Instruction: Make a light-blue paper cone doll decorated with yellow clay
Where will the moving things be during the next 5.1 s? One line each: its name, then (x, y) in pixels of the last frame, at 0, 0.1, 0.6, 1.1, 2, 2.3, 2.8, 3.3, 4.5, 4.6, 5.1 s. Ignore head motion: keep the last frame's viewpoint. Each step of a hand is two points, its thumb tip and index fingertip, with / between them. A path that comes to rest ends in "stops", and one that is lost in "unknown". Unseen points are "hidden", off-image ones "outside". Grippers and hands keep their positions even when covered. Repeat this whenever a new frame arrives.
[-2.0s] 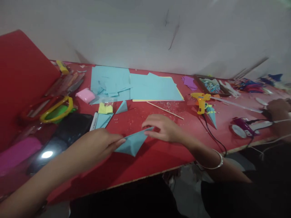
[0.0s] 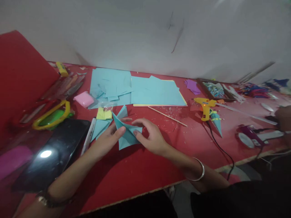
light-blue folded paper square: (127, 133) (131, 132) (132, 128) (130, 129) (127, 122) (127, 119) (129, 121) (131, 124) (127, 132) (126, 132) (126, 129)
left hand: (130, 126)/(132, 124) (133, 132)/(134, 125) (122, 125)/(123, 129) (123, 127)/(120, 130) (127, 127)/(121, 141) (127, 124)/(128, 135) (131, 130)/(126, 138) (133, 132)/(132, 133) (133, 135)/(133, 139) (133, 137)/(133, 138) (130, 131)/(126, 141)
right hand: (134, 133)/(132, 125) (138, 128)/(136, 124) (142, 123)/(142, 121) (141, 140)/(138, 116) (139, 126)/(142, 125) (134, 130)/(136, 127) (134, 128)/(133, 127) (131, 135)/(129, 131) (136, 129)/(136, 125) (138, 125)/(138, 120) (136, 129)/(131, 128)

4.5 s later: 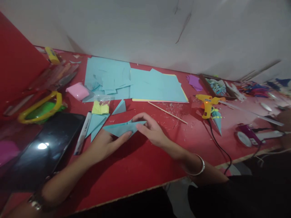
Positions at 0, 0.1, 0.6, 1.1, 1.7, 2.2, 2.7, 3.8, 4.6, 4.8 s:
light-blue folded paper square: (125, 128) (124, 129) (124, 126) (127, 129) (136, 120) (132, 134) (133, 130) (133, 126) stops
left hand: (131, 132)/(131, 136) (131, 134)/(131, 135) (128, 128)/(124, 138) (131, 133)/(117, 146) (126, 126)/(124, 135) (129, 129)/(118, 137) (129, 128)/(120, 144) (127, 128)/(122, 144) (131, 128)/(122, 148) (129, 127)/(124, 143)
right hand: (134, 126)/(134, 122) (137, 122)/(137, 116) (135, 126)/(129, 124) (131, 129)/(134, 134) (139, 118)/(144, 125) (130, 135)/(135, 139) (134, 126)/(140, 139) (134, 126)/(138, 128) (132, 127)/(135, 131) (135, 126)/(136, 133)

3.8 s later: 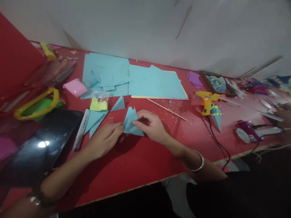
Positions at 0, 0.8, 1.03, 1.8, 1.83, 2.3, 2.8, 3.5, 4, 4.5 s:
left hand: (125, 125)/(120, 141) (129, 125)/(121, 145) (127, 123)/(123, 140) (126, 129)/(130, 141) (126, 129)/(130, 142) (132, 129)/(124, 143) (131, 129)/(126, 145) (134, 132)/(128, 146) (132, 131)/(133, 143) (133, 135)/(127, 152)
right hand: (132, 122)/(137, 125) (131, 123)/(134, 128) (133, 122)/(135, 129) (132, 124)/(137, 127) (132, 124)/(137, 127) (131, 122)/(140, 121) (131, 125)/(132, 127) (130, 124)/(137, 133) (130, 126)/(136, 138) (131, 123)/(135, 139)

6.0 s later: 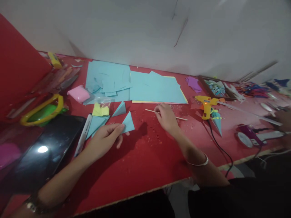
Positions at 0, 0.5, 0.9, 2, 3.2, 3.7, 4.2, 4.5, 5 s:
light-blue folded paper square: (128, 124) (128, 122) (129, 123) (133, 129) (133, 130) (134, 132) (134, 132) (136, 134) (135, 135)
thin wooden stick: (166, 114) (143, 126) (148, 124) (146, 130) (146, 134) (146, 134) (145, 136) (148, 138) (147, 137)
left hand: (125, 124)/(122, 142) (125, 123)/(123, 141) (129, 128)/(122, 146) (128, 135)/(126, 139) (129, 136)/(121, 147) unknown
right hand: (156, 111)/(154, 113) (133, 130)/(130, 131) (131, 130)/(131, 135) (132, 136)/(131, 135) (129, 139)/(131, 134) (130, 140)/(133, 141) (131, 140)/(138, 144) (133, 141)/(139, 146) (131, 141)/(135, 143)

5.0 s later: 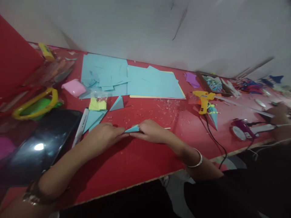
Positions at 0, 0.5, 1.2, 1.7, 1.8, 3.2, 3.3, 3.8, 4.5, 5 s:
light-blue folded paper square: (133, 129) (131, 130) (134, 129) (130, 129) (129, 129) (134, 129) (133, 129) (130, 129) (128, 126) (127, 127)
thin wooden stick: (145, 131) (144, 131) (145, 130) (146, 129) (149, 125) (147, 130) (147, 129) (145, 129) (150, 126) (152, 125)
left hand: (129, 135)/(118, 138) (129, 133)/(119, 146) (130, 135)/(118, 142) (127, 124)/(119, 142) (126, 122)/(118, 141) (127, 129)/(117, 140) (127, 127)/(117, 140) (128, 130)/(124, 134) (127, 124)/(119, 138) (127, 123)/(115, 144)
right hand: (129, 135)/(132, 137) (128, 135)/(132, 139) (132, 135)/(145, 143) (130, 129)/(123, 126) (133, 125)/(124, 123) (129, 133)/(128, 134) (127, 133)/(128, 131) (128, 132)/(133, 137) (128, 128)/(132, 128) (129, 127)/(129, 124)

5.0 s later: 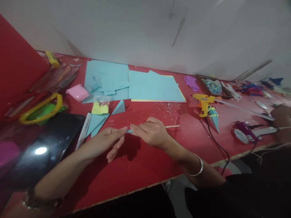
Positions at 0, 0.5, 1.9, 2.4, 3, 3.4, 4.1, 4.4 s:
light-blue folded paper square: (130, 131) (131, 129) (140, 116) (140, 116) (140, 116) (140, 116) hidden hidden
thin wooden stick: (154, 128) (152, 126) (154, 115) (153, 115) (149, 114) (146, 122) (140, 124) (138, 126)
small light-blue paper triangle: (120, 108) (120, 108) (125, 108) (128, 108) (127, 109) (135, 114) (134, 118) (133, 118)
left hand: (130, 127)/(117, 148) (130, 128)/(122, 148) (120, 126)/(121, 118) (122, 128)/(126, 118) (115, 118)/(120, 118) (121, 124)/(125, 126) (127, 129)/(127, 120) (125, 126)/(127, 127)
right hand: (132, 131)/(131, 128) (131, 131)/(133, 128) (144, 117)/(143, 103) (143, 117)/(141, 105) (146, 115)/(137, 110) (138, 122)/(137, 112) (137, 122)/(140, 127) (135, 124)/(138, 128)

